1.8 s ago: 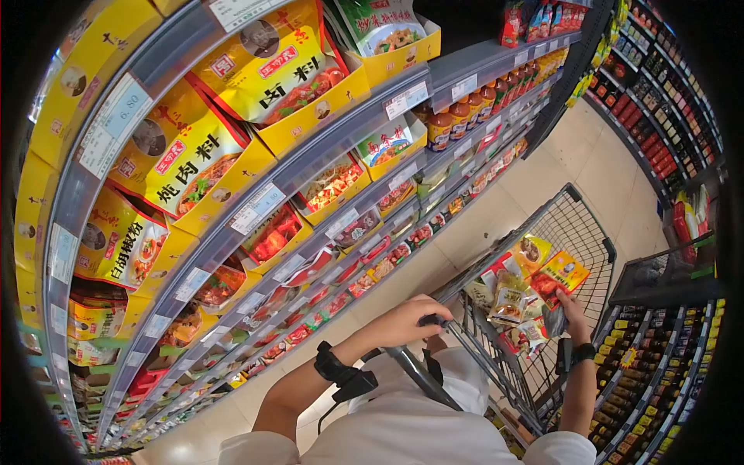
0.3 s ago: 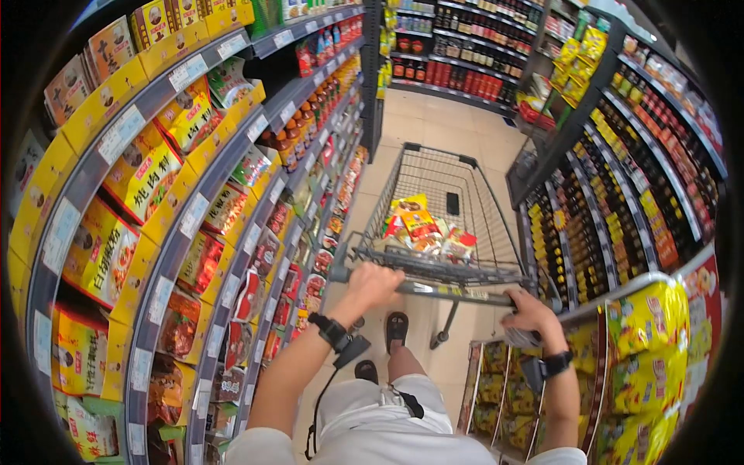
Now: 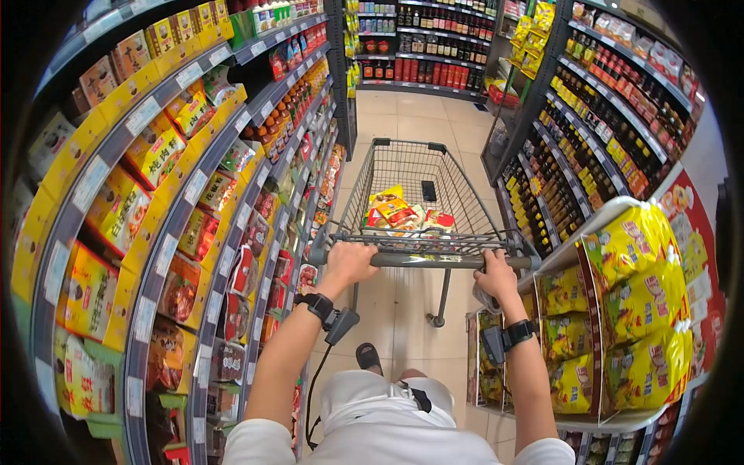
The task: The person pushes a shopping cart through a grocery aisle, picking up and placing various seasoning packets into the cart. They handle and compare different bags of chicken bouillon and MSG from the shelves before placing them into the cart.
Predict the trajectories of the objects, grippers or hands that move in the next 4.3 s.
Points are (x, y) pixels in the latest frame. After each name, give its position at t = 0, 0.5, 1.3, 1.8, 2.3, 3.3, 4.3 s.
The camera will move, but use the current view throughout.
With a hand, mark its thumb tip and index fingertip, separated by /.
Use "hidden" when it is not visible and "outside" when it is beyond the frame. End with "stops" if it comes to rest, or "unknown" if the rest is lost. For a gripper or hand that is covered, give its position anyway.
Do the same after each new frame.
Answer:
gray wire shopping cart: (413, 209) (438, 334) outside hidden hidden hidden hidden
gray knit cloth: (485, 295) (500, 413) outside hidden hidden hidden hidden
left hand: (377, 265)/(372, 257) (385, 396)/(373, 394) outside unknown
right hand: (477, 274)/(487, 257) (498, 390)/(509, 372) outside unknown

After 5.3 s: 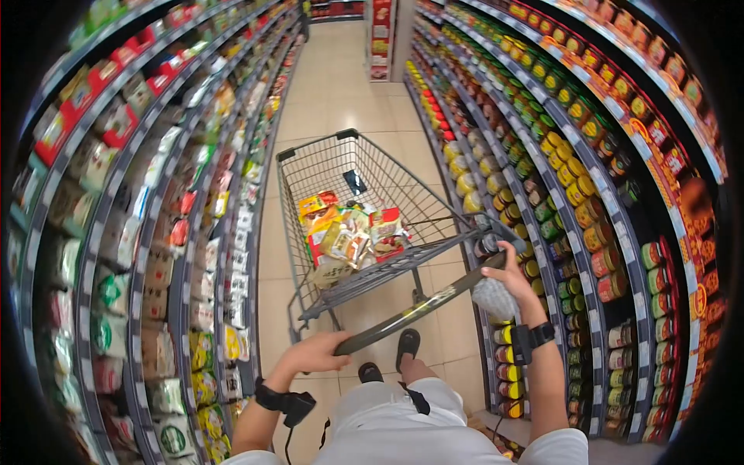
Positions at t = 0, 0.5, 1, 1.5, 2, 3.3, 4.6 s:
gray wire shopping cart: (366, 227) (355, 253) (351, 265) (341, 272) (343, 301) (327, 422) outside
gray knit cloth: (494, 299) (517, 287) (517, 361) (535, 305) (521, 227) (460, 274) outside
left hand: (350, 361)/(355, 343) (417, 353)/(420, 330) (332, 322)/(327, 307) (368, 338)/(373, 322) (361, 383)/(348, 365) outside outside
right hand: (483, 271)/(496, 243) (502, 265)/(508, 260) (506, 331)/(489, 346) (528, 277)/(526, 297) (507, 208)/(510, 197) (347, 265)/(349, 249) outside

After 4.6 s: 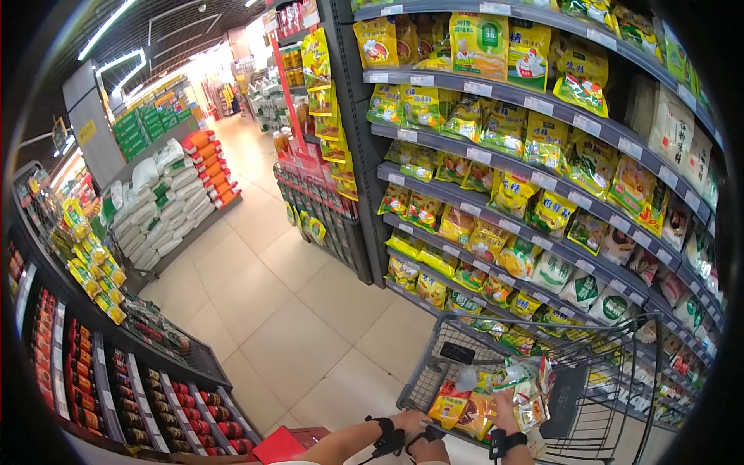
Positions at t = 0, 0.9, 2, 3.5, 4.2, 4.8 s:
gray wire shopping cart: (529, 389) (484, 393) stops
red and white dried chili packet: hidden hidden hidden (450, 368) (438, 379) (418, 382)
gold and white spice packet: (529, 409) (529, 409) (488, 380) (440, 368) hidden hidden
left hand: (422, 430)/(431, 422) (421, 386)/(422, 383) (470, 384)/(467, 380) (447, 351)/(446, 346) (442, 366)/(444, 368) (455, 383)/(461, 368)
right hand: (492, 394)/(498, 391) (497, 420)/(499, 412) (478, 390)/(477, 381) (488, 366)/(488, 347) (496, 383)/(497, 381) (468, 373)/(471, 364)

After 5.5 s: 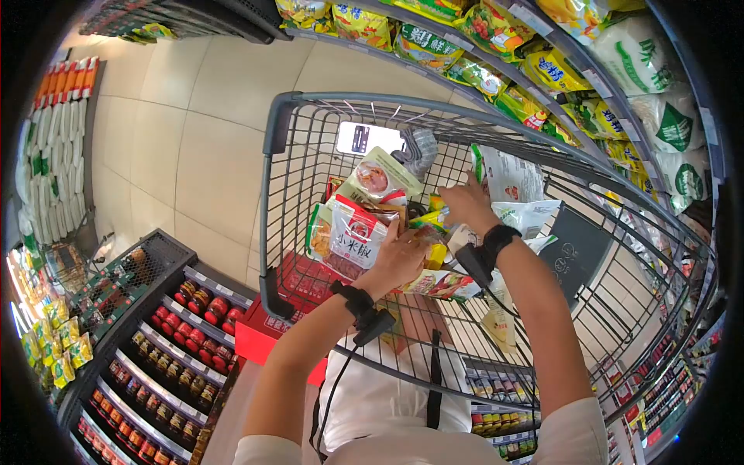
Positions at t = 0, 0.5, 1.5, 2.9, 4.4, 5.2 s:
yellow and green spouted bouillon pouch: (432, 214) (468, 210) (138, 295) hidden hidden hidden
left hand: (422, 254)/(427, 243) (417, 238)/(397, 207) (118, 320)/(115, 251) unknown
right hand: (451, 226)/(446, 200) (489, 245)/(498, 216) (171, 362)/(166, 313) unknown

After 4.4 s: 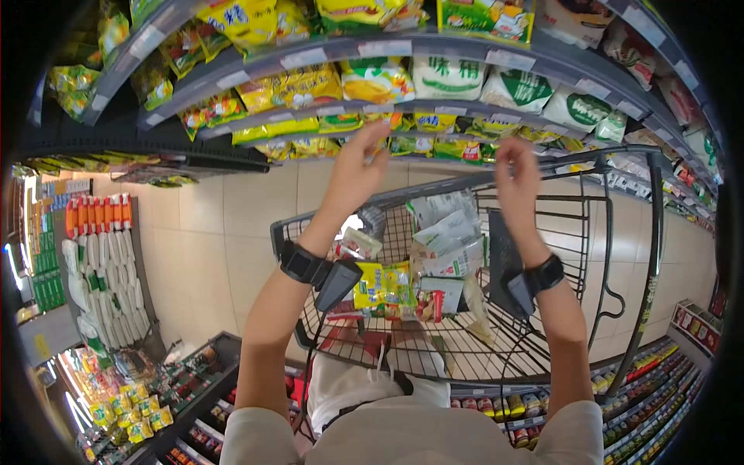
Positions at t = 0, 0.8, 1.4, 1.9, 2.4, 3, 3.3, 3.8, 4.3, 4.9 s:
gray wire shopping cart: (459, 273) (459, 273) (444, 261) (415, 237) (384, 232) (339, 241) (339, 239) (327, 237) stops
yellow chicken bouillon bag: (382, 286) (377, 290) (430, 284) (408, 306) (370, 288) (319, 297) (312, 298) (233, 229) (172, 227) (206, 136)
left hand: (384, 155)/(386, 126) (343, 299)/(349, 297) (320, 332)/(314, 325) (293, 309)/(293, 300) (265, 300)/(267, 290) (236, 311)/(243, 306) (236, 306)/(243, 301) (160, 243)/(183, 222) (131, 250)/(140, 223) (154, 110)/(161, 97)
right hand: (499, 157)/(502, 144) (393, 284)/(390, 279) (441, 314)/(447, 305) (425, 345)/(419, 333) (384, 325)/(385, 307) (323, 334)/(318, 324) (308, 330)/(306, 318) (219, 286)/(220, 274) (140, 255)/(148, 227) (167, 146)/(181, 128)

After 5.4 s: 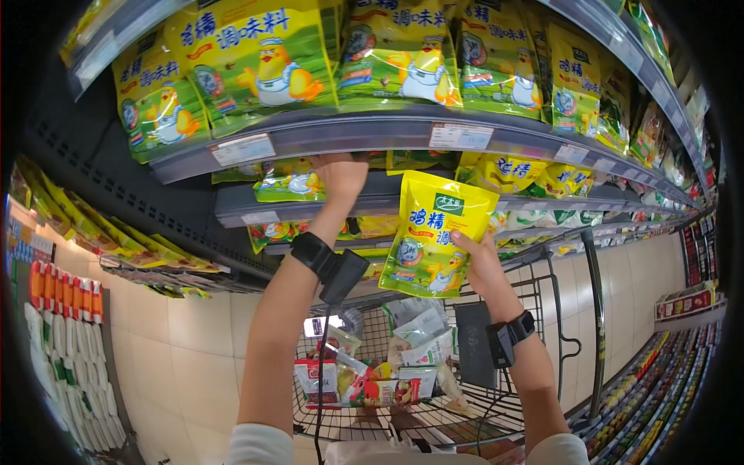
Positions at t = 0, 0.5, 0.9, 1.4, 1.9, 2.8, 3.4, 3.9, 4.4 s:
yellow chicken bouillon bag: (438, 235) (440, 249) (410, 247) (428, 256) (418, 264) (390, 246) (293, 178) stops
yellow chicken bouillon bag: (291, 181) (298, 181) (302, 180) (301, 177) (294, 217) (282, 173) hidden hidden hidden
left hand: (358, 146)/(339, 130) (282, 176)/(270, 172) (287, 165)/(264, 159) (289, 160)/(276, 149) (278, 229)/(265, 197) (255, 154)/(250, 142) (269, 184)/(267, 170) (267, 179)/(257, 175) (271, 184)/(253, 170)
right hand: (455, 233)/(453, 220) (457, 247)/(457, 233) (429, 246)/(428, 230) (446, 254)/(445, 238) (438, 261)/(439, 245) (406, 240)/(408, 223) (313, 149)/(312, 138) (313, 190)/(326, 164) (325, 185)/(338, 157)

